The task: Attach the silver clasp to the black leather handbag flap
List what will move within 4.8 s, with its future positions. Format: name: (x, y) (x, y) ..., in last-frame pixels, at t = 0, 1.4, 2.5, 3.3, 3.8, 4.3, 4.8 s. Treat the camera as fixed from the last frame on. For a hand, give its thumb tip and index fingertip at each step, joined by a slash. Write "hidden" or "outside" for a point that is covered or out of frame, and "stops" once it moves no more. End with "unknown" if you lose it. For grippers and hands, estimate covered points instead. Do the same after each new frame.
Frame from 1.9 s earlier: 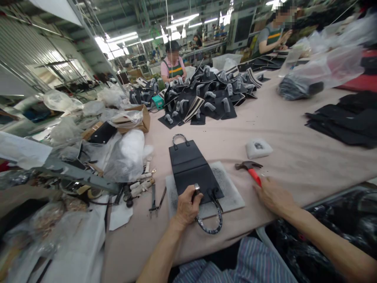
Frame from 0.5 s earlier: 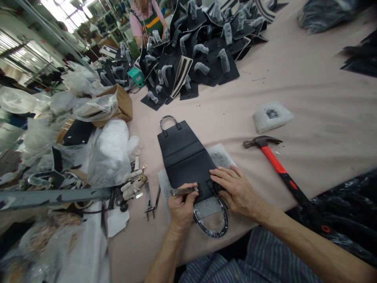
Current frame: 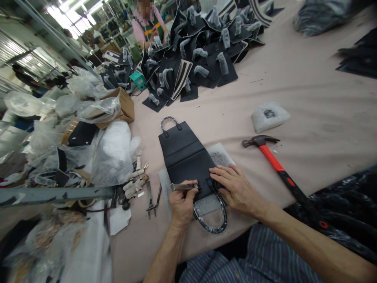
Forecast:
red and black claw hammer: (277, 167) (277, 167) (279, 166) (292, 138) (278, 157) (272, 165) (272, 169)
flat two-pronged steel punch: (183, 187) (190, 182) (190, 183) (195, 182) (196, 185) (195, 184) (147, 180)
left hand: (195, 188)/(193, 183) (199, 186)/(199, 183) (198, 187)/(200, 185) (199, 189)/(201, 186) (199, 190)/(201, 188) (199, 190)/(201, 188) (160, 176)/(167, 176)
right hand: (223, 187)/(209, 177) (223, 188)/(210, 177) (275, 173)/(272, 162) (276, 174)/(274, 183) unknown

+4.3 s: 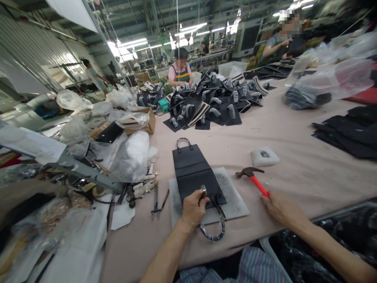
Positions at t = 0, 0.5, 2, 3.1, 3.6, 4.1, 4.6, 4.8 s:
flat two-pronged steel punch: (204, 191) (170, 178) (164, 194) stops
thin dark metal punch: (165, 200) hidden hidden (164, 198) (170, 190) (196, 185) (196, 189) (195, 189)
left hand: (205, 199)/(207, 198) (178, 179)/(180, 182) (159, 206)/(160, 208) (165, 204)/(165, 204) (175, 192)/(173, 191) (201, 188)/(196, 186) (201, 191)/(199, 192) (200, 191)/(198, 191)
right hand: (258, 193)/(261, 197) (218, 203)/(211, 194) stops

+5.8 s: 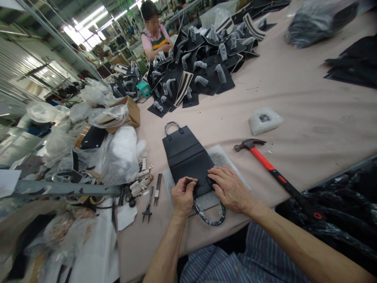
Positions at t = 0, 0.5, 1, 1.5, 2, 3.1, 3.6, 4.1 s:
red and black claw hammer: (269, 167) (269, 167) (269, 167) (269, 167) (266, 168) (219, 186) (234, 167) (245, 153)
thin dark metal punch: (190, 180) (190, 180) (190, 180) (194, 183) (192, 182) (193, 186) (196, 182) (197, 184)
left hand: (193, 182)/(194, 182) (193, 181)/(193, 181) (192, 181)/(194, 181) (196, 183)/(199, 184) (195, 184)/(198, 186) (196, 186)/(199, 187) (200, 186)/(201, 184) (200, 187)/(200, 184)
right hand: (215, 186)/(208, 178) (215, 185)/(208, 178) (215, 186)/(208, 178) (222, 180)/(215, 172) (268, 176)/(271, 175) (224, 189)/(235, 194) unknown

